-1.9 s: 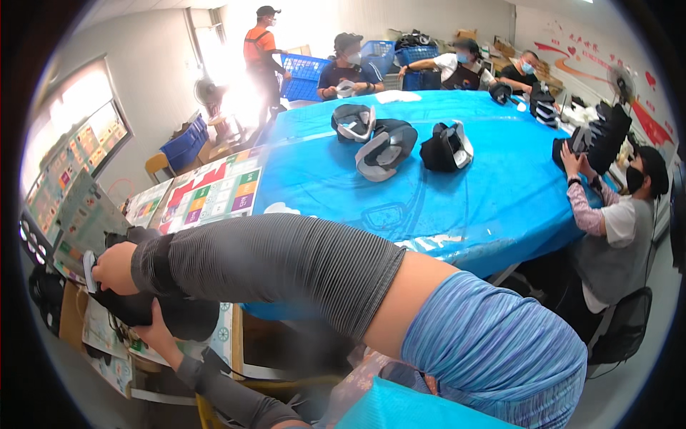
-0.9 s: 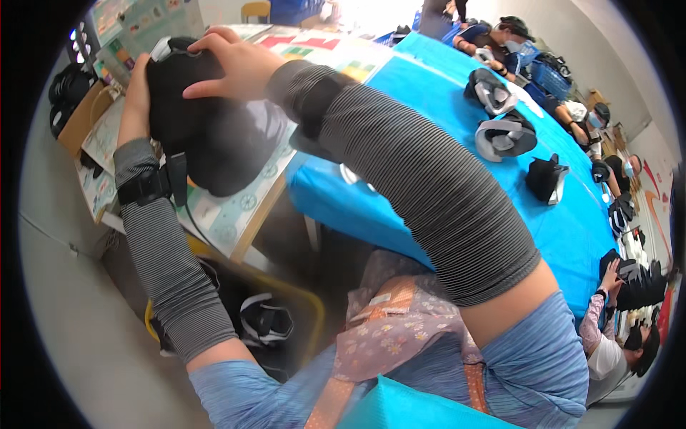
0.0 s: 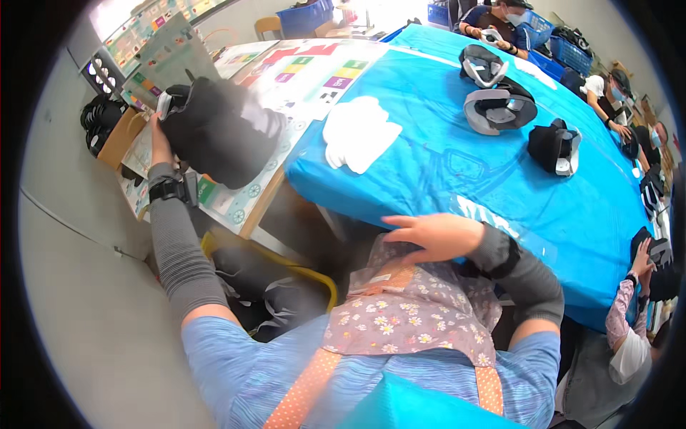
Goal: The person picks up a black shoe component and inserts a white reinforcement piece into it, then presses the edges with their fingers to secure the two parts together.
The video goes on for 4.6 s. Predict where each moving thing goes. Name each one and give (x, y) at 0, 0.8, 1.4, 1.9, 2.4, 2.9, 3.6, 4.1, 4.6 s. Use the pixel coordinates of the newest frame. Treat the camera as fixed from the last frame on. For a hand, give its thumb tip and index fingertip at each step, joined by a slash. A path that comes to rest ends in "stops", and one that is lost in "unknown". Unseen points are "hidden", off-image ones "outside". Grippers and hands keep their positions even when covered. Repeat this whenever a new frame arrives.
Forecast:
black shoe upper: (499, 109) (499, 109) (500, 124) (478, 185) (489, 192) (490, 193) (485, 193) (490, 190) (526, 194)
white reinforcement piece: hidden hidden hidden hidden hidden (371, 134) (400, 151) (391, 138) (443, 202)
left hand: (154, 113)/(169, 110) (410, 188)/(411, 169) (410, 190)/(407, 173) (376, 152)/(368, 131) (366, 150)/(350, 132) (368, 151)/(358, 138) (392, 174)/(389, 148) (370, 147)/(367, 140) (405, 184)/(404, 165)
right hand: (407, 263)/(388, 239) (442, 110)/(449, 96) (474, 118)/(480, 122) (488, 254)/(485, 252) (489, 254)/(492, 254) (489, 257)/(491, 257) (486, 256)/(488, 257) (496, 247)/(498, 248) (485, 220)/(483, 209)

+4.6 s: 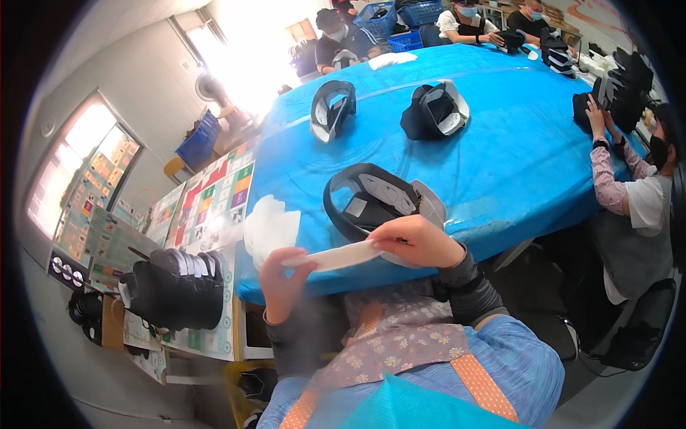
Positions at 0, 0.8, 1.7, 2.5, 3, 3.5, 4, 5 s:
black shoe upper: (381, 204) (381, 204) (381, 204) (399, 223) (398, 226) (399, 228) stops
white reinforcement piece: (338, 256) (340, 254) (377, 171) (334, 220) (333, 225) (329, 249) (330, 257) (331, 260)
left hand: (307, 260)/(294, 247) (377, 265)/(340, 218) (295, 184)/(303, 169) (317, 225)/(322, 205) (315, 233)/(319, 213) (319, 230)/(318, 222) (328, 231)/(321, 227) (323, 232)/(319, 232)
right hand: (378, 247)/(371, 239) (368, 275)/(365, 272) (382, 205)/(402, 159) (352, 249)/(366, 212) (350, 253)/(360, 219) (348, 258)/(350, 222) (346, 261)/(345, 230) (343, 270)/(350, 237)

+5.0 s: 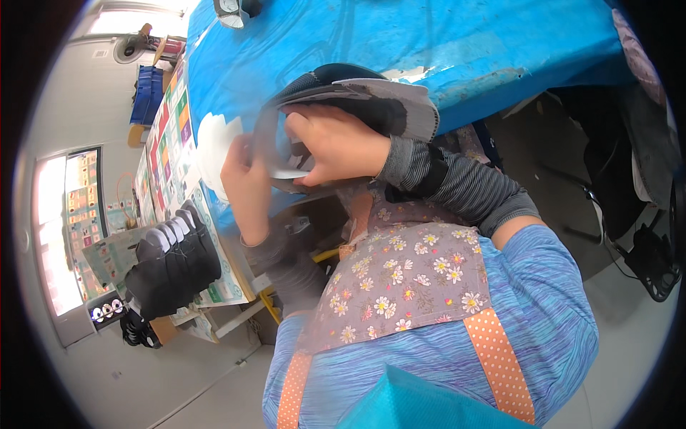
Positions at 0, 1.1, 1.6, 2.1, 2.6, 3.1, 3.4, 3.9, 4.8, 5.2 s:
black shoe upper: (345, 118) (344, 120) (344, 120) (344, 119) (343, 118) (339, 112) (336, 112) (335, 113) (352, 155) (347, 172)
left hand: (261, 140)/(260, 141) (266, 136)/(261, 122) (228, 147)/(252, 116) (238, 143)/(254, 111) (234, 141)/(252, 111) (306, 163)/(246, 144) (309, 169)/(247, 141) (286, 157)/(248, 143) (294, 120)/(281, 89) (291, 122)/(300, 87)
right hand: (303, 177)/(295, 134) (302, 166)/(294, 146) (318, 174)/(305, 167) (309, 177)/(299, 170) (307, 177)/(294, 169) (315, 164)/(296, 161) (319, 158)/(296, 154) (308, 169)/(294, 161) (334, 74)/(328, 63) (360, 75)/(352, 75)

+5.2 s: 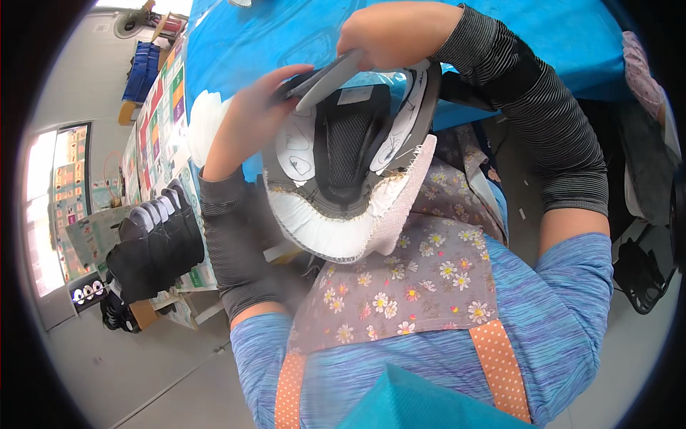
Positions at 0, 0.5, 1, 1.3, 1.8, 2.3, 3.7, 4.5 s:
black shoe upper: (349, 156) (351, 151) (360, 145) (359, 147) (351, 147) (357, 149) (361, 150) (362, 157)
left hand: (292, 102)/(305, 68) (295, 103)/(295, 69) (298, 82)/(287, 67) (311, 68)/(303, 56) (303, 62)/(295, 55) (313, 59)/(309, 50) (321, 51)/(317, 45) (293, 98)/(278, 99)
right hand: (369, 62)/(360, 61) (341, 53)/(345, 45) (362, 45)/(365, 36) (348, 51)/(348, 42) (338, 65)/(336, 47) (341, 66)/(342, 46) (370, 52)/(355, 44) (374, 58)/(368, 54)

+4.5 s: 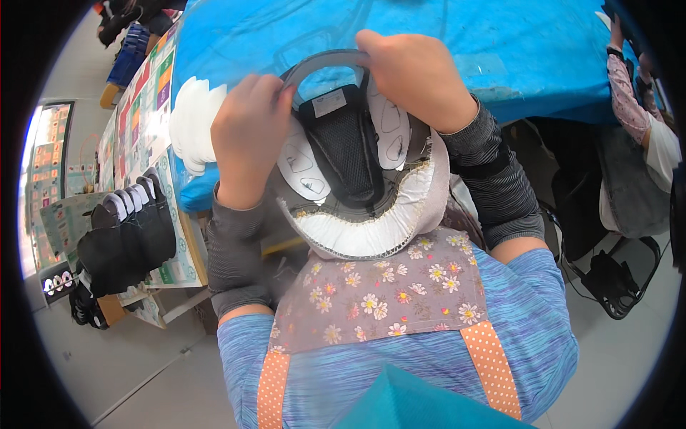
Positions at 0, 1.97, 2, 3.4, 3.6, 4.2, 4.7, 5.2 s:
black shoe upper: (354, 156) (309, 96) (317, 99) (321, 99) (324, 119) (307, 121) (305, 109) (103, 242)
left hand: (291, 89)/(276, 88) (234, 82)/(237, 66) (239, 80)/(243, 63) (313, 172)/(264, 114) (269, 172)/(295, 114) (330, 190)/(248, 165) (311, 165)/(248, 157) (126, 254)/(110, 276)
right hand: (377, 59)/(372, 55) (430, 6)/(375, 13) (421, 15)/(373, 15) (317, 140)/(313, 85) (341, 141)/(343, 95) (359, 151)/(327, 105) (349, 149)/(323, 101) (359, 149)/(331, 117)

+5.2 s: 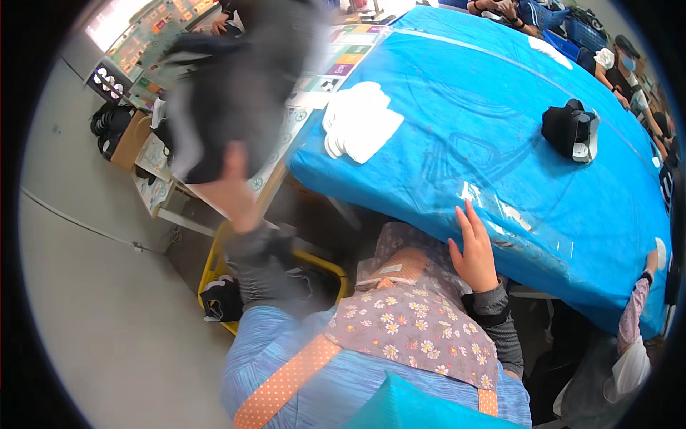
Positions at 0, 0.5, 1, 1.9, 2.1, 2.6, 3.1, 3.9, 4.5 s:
black shoe upper: (230, 107) (154, 101) (171, 86) (192, 92) (200, 89) (186, 97) (190, 95) (179, 101) (179, 101)
left hand: (241, 138)/(200, 134) (142, 116)/(123, 127) (161, 91)/(123, 107) (158, 94)/(154, 95) (159, 90)/(157, 92) (189, 53)/(169, 58) (182, 50)/(176, 53) (120, 73)/(125, 72) (364, 135)/(357, 117)
right hand: (456, 240)/(462, 207) (450, 240)/(448, 210) stops

